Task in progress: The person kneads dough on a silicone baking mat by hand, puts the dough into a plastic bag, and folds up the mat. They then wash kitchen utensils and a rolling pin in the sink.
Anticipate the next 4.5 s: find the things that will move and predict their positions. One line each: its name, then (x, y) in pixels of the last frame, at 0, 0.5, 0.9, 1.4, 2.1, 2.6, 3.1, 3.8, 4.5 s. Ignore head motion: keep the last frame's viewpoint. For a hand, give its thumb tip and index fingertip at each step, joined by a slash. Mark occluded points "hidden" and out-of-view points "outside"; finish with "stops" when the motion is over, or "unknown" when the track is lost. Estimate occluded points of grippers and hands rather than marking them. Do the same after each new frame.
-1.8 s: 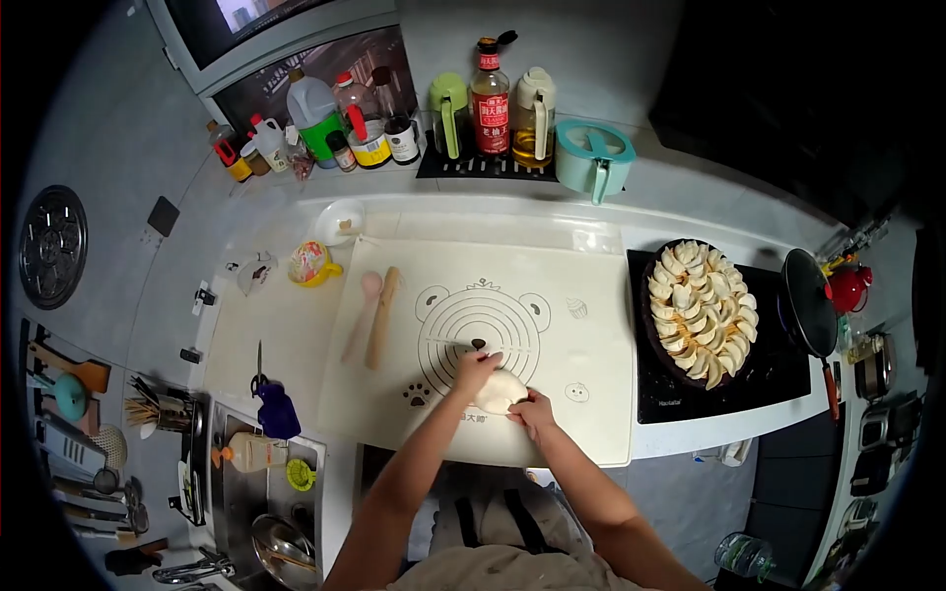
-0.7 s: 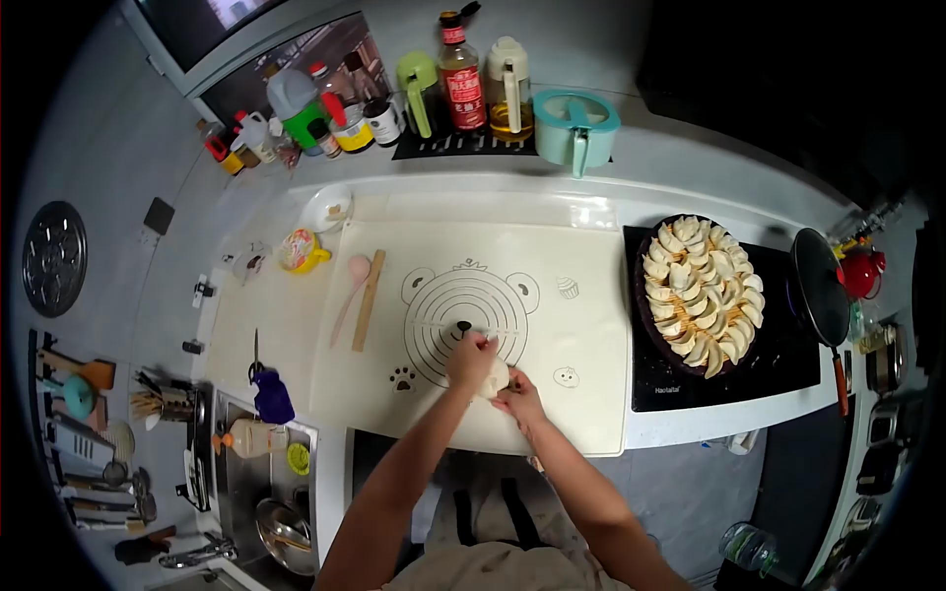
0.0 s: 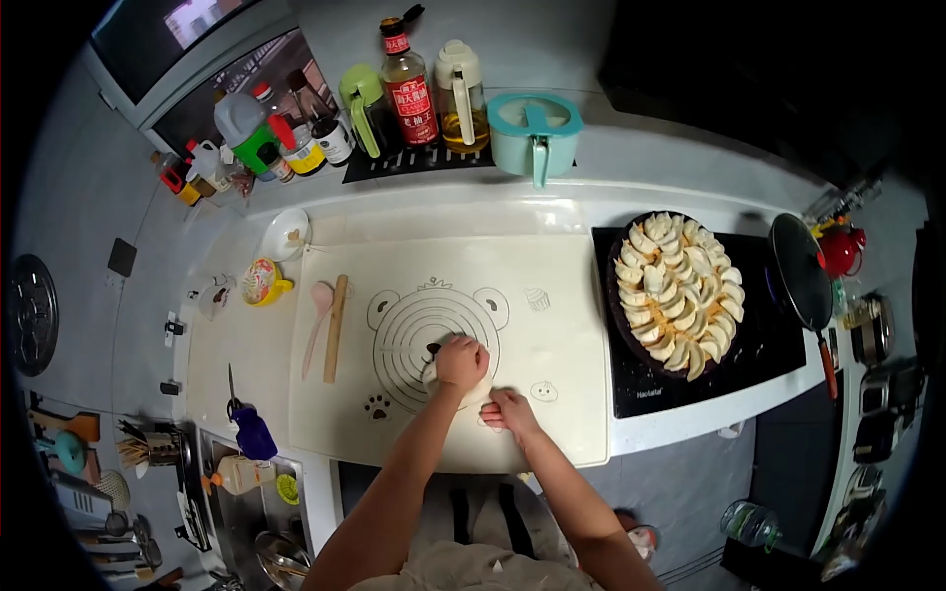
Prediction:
white dough ball: (464, 387) (474, 416) (475, 409) (453, 412) (465, 397) (460, 398) (462, 395) (452, 411) (456, 389)
left hand: (484, 350)/(475, 353) (472, 383)/(467, 384) (488, 387)/(488, 385) (418, 392)/(419, 402) (446, 357)/(444, 364) (442, 348)/(444, 365) (464, 363)/(461, 370) (476, 389)/(471, 385) (472, 360)/(471, 362)
right hand: (493, 398)/(488, 397) (487, 407)/(483, 400) (504, 385)/(495, 387) (479, 398)/(482, 399) (480, 396)/(479, 403) (467, 412)/(475, 386) (475, 408)/(476, 388) (480, 417)/(479, 395) (482, 378)/(481, 383)

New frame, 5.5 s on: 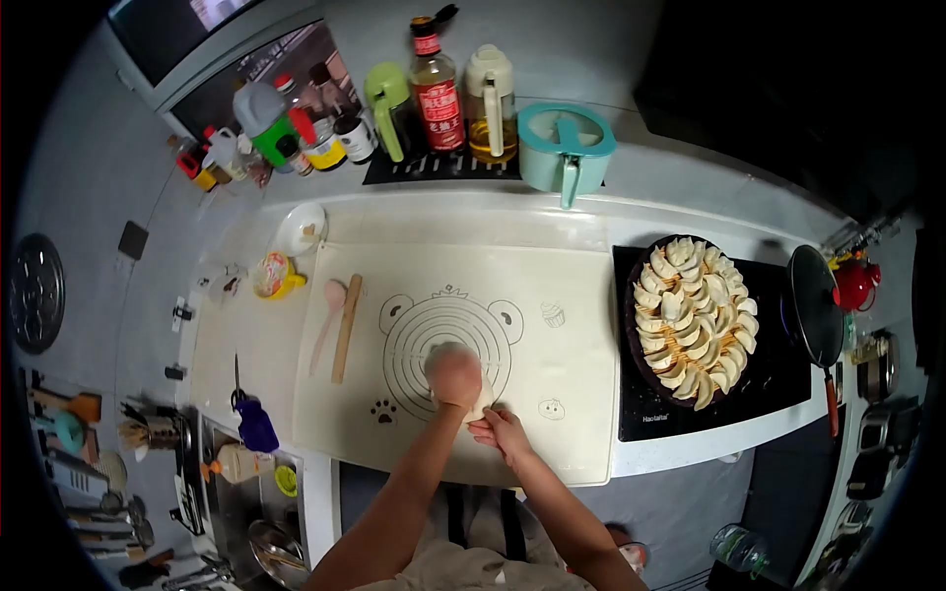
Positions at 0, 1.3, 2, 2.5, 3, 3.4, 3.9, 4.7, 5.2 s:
white dough ball: (470, 402) (468, 391) (466, 434) (466, 405) (480, 400) (471, 396) (473, 392) (467, 402) (467, 402)
left hand: (471, 362)/(470, 361) (487, 351)/(478, 360) (459, 452)/(451, 434) (440, 402)/(448, 387) (467, 393)/(470, 377) (462, 390)/(468, 374) (466, 400)/(460, 375) (368, 545)/(363, 538) outside
right hand: (484, 411)/(484, 412) (484, 379)/(492, 374) (478, 426)/(483, 412) (481, 402)/(476, 384) (492, 393)/(489, 380) (473, 393)/(480, 375) (470, 403)/(483, 379) (339, 535)/(329, 528) outside

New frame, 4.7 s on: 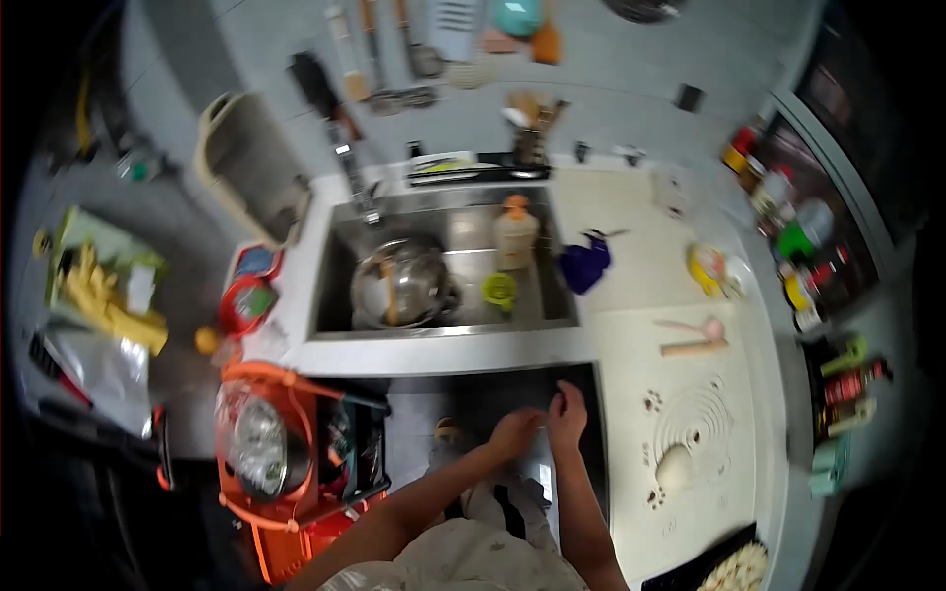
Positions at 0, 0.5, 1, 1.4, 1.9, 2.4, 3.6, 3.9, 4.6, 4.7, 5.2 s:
white dough ball: (674, 467) (674, 467) (674, 467) (674, 467) (674, 467) (674, 467) (679, 467) (670, 469) (690, 467) (686, 467) (703, 468)
small clear plastic bag: (269, 343) (269, 343) (326, 341) (428, 373) (603, 492) (654, 499) (668, 471) (663, 471) (679, 471) (678, 470) (698, 471)
left hand: (537, 421)/(542, 414) (281, 362)/(273, 354) (323, 351)/(316, 342) (404, 365)/(406, 362) (590, 465)/(597, 462) (668, 482)/(681, 485) (673, 449)/(682, 456) (670, 447)/(679, 447) (685, 457)/(690, 458) (683, 450)/(685, 452) (683, 482)/(700, 482)
right hand: (560, 396)/(562, 383) (318, 377)/(317, 374) (326, 355)/(328, 353) (444, 385)/(441, 381) (618, 499)/(614, 487) (675, 509)/(668, 506) (674, 490)/(683, 480) (670, 489)/(682, 479) (664, 484)/(666, 479) (668, 487)/(668, 483) (684, 486)/(688, 481)

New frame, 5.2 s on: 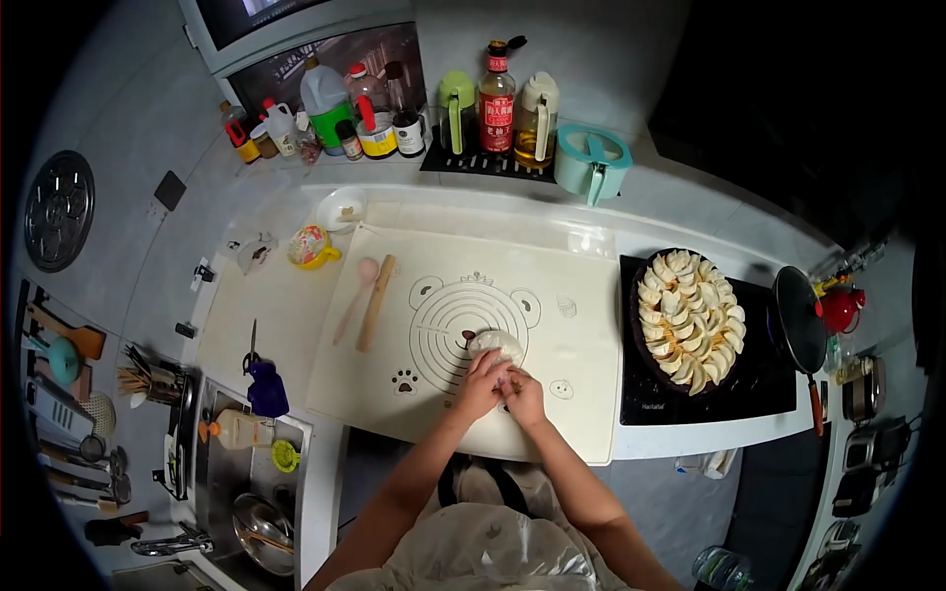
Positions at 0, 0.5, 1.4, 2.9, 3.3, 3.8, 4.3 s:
white dough ball: (497, 350) (496, 350) (345, 325) (284, 284) stops
small clear plastic bag: (498, 356) (494, 355) (348, 327) (284, 284) stops
pink plastic spoon: (358, 294) (358, 294) (358, 294) (382, 340) (284, 486) (278, 550) (346, 474)
wooden rolling pin: (375, 303) (375, 303) (375, 303) (380, 325) (290, 470) (275, 535) (270, 541)
left hand: (499, 383)/(508, 364) (475, 351)/(466, 351) (352, 344)/(339, 323) (358, 374)/(358, 369) (293, 504)/(298, 500) (279, 568)/(283, 564) (354, 517)/(357, 510)
right hand: (505, 382)/(502, 375) (501, 360)/(512, 349) (337, 313)/(351, 314) (374, 361)/(375, 361) (299, 481)/(300, 475) (276, 542)/(267, 529) (366, 525)/(368, 515)

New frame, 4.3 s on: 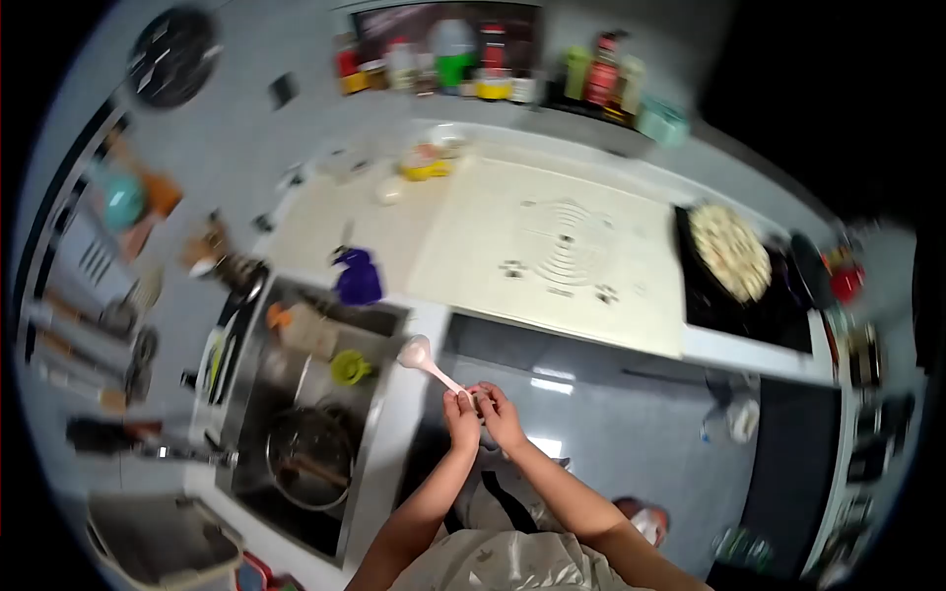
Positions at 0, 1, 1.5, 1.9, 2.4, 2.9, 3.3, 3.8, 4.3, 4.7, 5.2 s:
pink plastic spoon: (435, 369) (738, 449) (749, 431) (747, 419) (747, 419) hidden hidden hidden hidden hidden hidden
silicone baking mat with bear print: (562, 248) (562, 248) (562, 248) (562, 248) (562, 248) (563, 247) (570, 245) (572, 239) (573, 237) (557, 233) (517, 234)
left hand: (461, 393)/(462, 388) (755, 447)/(754, 447) (771, 423)/(769, 425) (770, 415)/(771, 414) (695, 394)/(696, 391) (606, 390)/(606, 386) (611, 330)/(611, 327) (625, 299)/(624, 296) (591, 295)/(591, 293) (553, 278)/(553, 277) (432, 249)/(425, 244)
right hand: (480, 395)/(479, 387) (760, 456)/(756, 453) (770, 432)/(766, 433) (777, 408)/(775, 405) (717, 369)/(712, 367) (674, 323)/(679, 323) (679, 317)/(681, 315) (677, 317)/(683, 313) (668, 310)/(672, 311) (603, 270)/(606, 270) (518, 269)/(523, 265)

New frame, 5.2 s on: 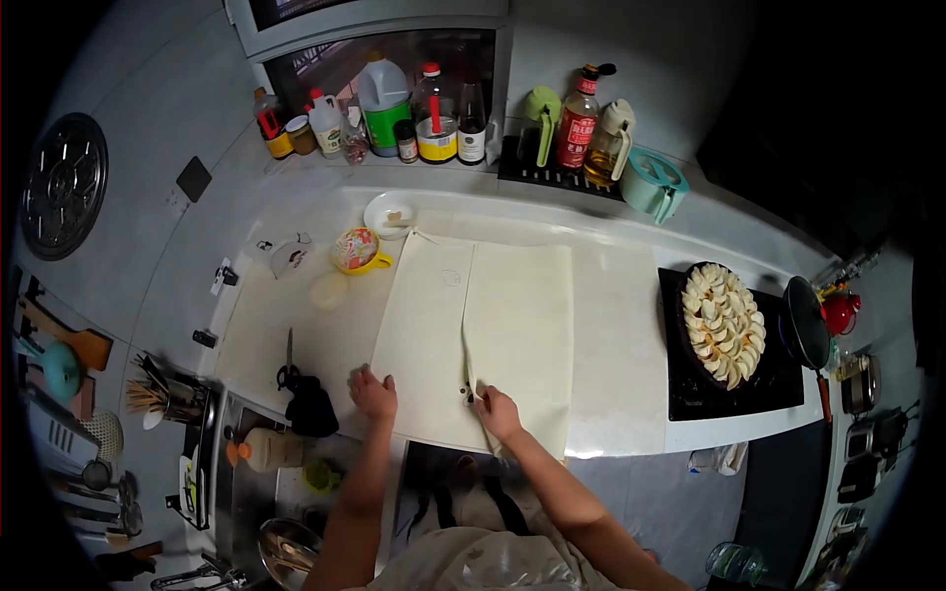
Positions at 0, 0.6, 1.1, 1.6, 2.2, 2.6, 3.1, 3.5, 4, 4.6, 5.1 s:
silicone baking mat with bear print: (476, 343) (506, 342) (512, 349) (458, 331) (413, 351) (396, 357) (395, 362) (392, 371) stops
purple cloth: (310, 408) (310, 408) (310, 408) (310, 408) (310, 408) (310, 408) (309, 407) (322, 500) outside outside outside
left hand: (379, 376)/(371, 370) (502, 384)/(498, 384) (465, 408)/(440, 391) (431, 405)/(430, 397) (376, 420)/(360, 400) (349, 416)/(334, 402) (316, 423)/(302, 412) (326, 515)/(309, 513) outside outside outside
right hand: (478, 400)/(484, 393) (569, 374)/(578, 365) (544, 356)/(556, 341) (432, 362)/(436, 350) (406, 375)/(418, 364) (377, 385)/(375, 379) (376, 406)/(368, 395) (342, 494)/(330, 493) (338, 572)/(333, 571) outside (321, 586)/(319, 582)

